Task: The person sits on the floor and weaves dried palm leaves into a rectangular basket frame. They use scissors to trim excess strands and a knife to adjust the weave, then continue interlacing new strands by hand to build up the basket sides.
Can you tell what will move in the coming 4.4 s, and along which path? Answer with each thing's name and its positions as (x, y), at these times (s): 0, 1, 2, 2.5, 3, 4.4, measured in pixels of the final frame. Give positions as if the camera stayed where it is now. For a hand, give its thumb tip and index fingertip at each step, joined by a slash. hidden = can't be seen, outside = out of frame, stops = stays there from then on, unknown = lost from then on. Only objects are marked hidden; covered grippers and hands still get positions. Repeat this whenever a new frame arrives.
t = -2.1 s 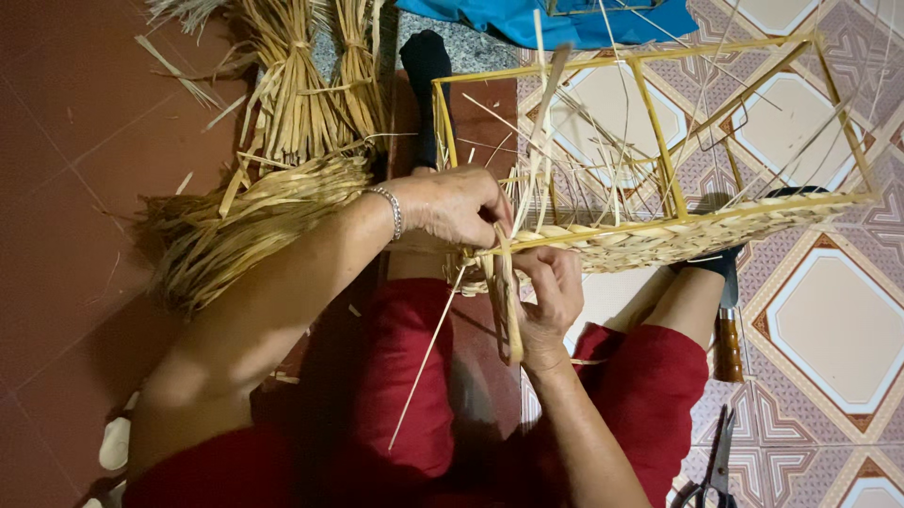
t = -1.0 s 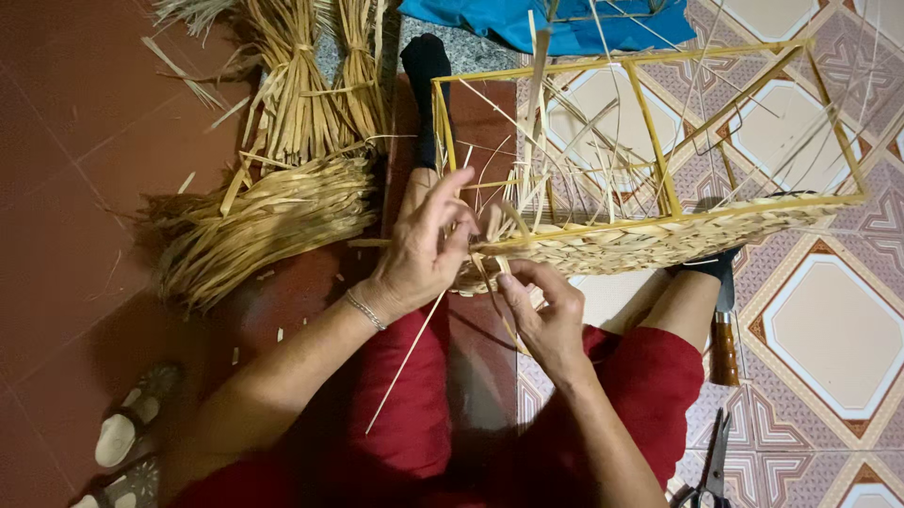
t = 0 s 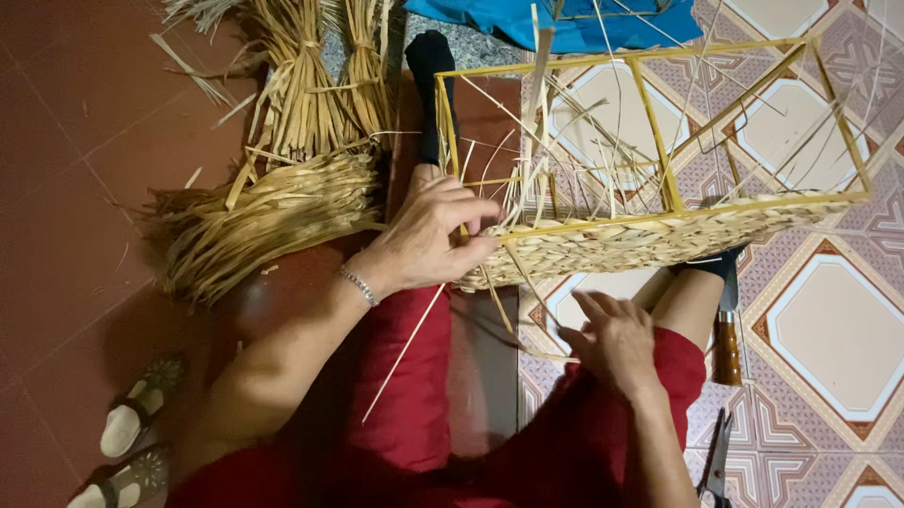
dried palm leaf strand: (534, 289) (534, 281) (570, 313) (587, 297) (672, 343) (499, 242)
left hand: (494, 240)/(494, 226) (488, 224)/(481, 217) (503, 266)/(516, 244) (493, 284)/(505, 264) (471, 213)/(478, 171) (472, 184)/(488, 172)
right hand: (559, 328)/(572, 301) (579, 319)/(570, 302) (620, 359)/(615, 347) (548, 329)/(564, 286) (686, 372)/(727, 333) (516, 283)/(508, 261)

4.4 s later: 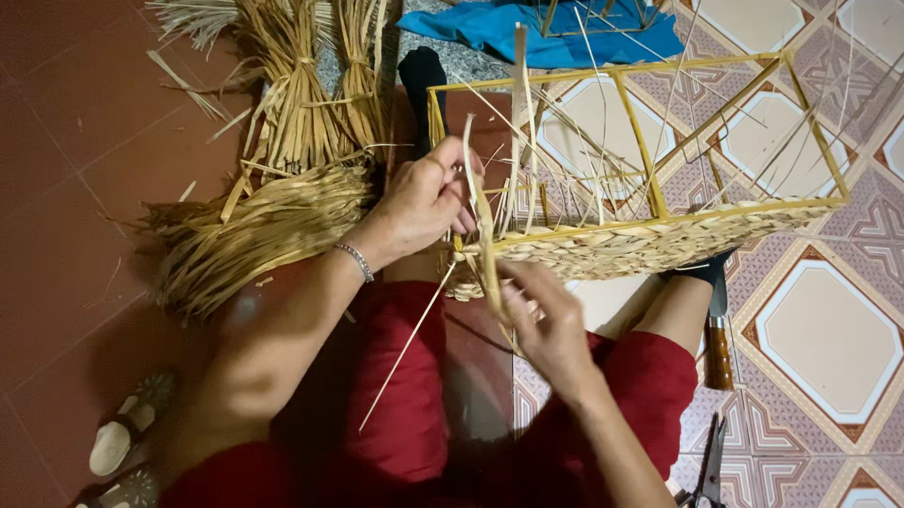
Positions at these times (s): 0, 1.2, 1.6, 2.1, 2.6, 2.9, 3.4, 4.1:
dried palm leaf strand: (487, 247) (489, 275) (487, 275) (481, 276) (515, 263) (511, 285) (482, 261) (506, 268)
left hand: (460, 190)/(476, 179) (479, 241)/(482, 235) (478, 242)/(485, 224) (475, 239)/(487, 229) (469, 235)/(485, 237) (461, 267)/(474, 221) (479, 269)/(474, 232) (481, 252)/(475, 236)
right hand: (505, 286)/(497, 265) (494, 273)/(495, 248) (491, 257)/(500, 257) (488, 263)/(501, 259) (517, 310)/(523, 304) (540, 333)/(544, 317) (481, 280)/(480, 284) (522, 284)/(533, 292)

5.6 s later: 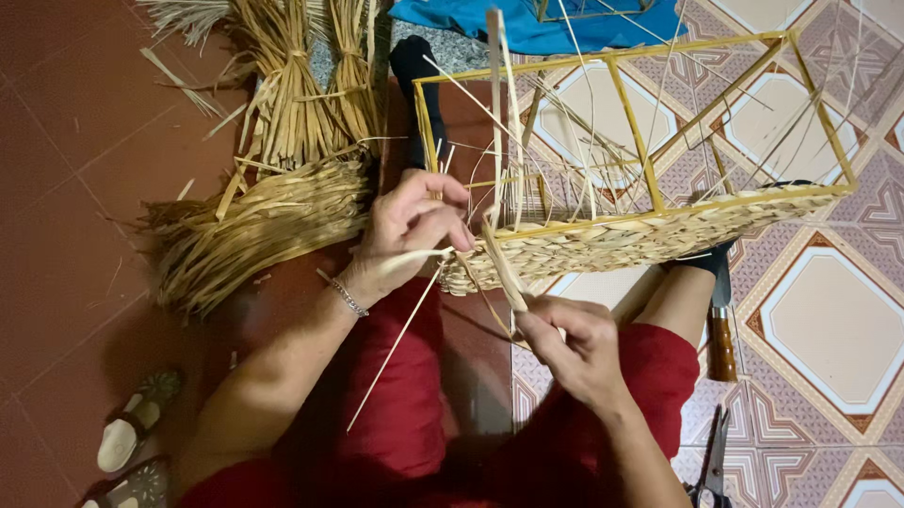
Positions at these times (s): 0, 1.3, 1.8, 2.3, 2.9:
dried palm leaf strand: (503, 268) (477, 250) (479, 258) (485, 266) (502, 261)
left hand: (454, 221)/(463, 202) (504, 230)/(508, 203) (506, 236)/(502, 219) (500, 236)/(504, 229) (460, 234)/(501, 220)
right hand: (528, 320)/(525, 335) (509, 276)/(509, 239) (508, 261)/(519, 243) (521, 259)/(525, 268) (565, 283)/(569, 280)

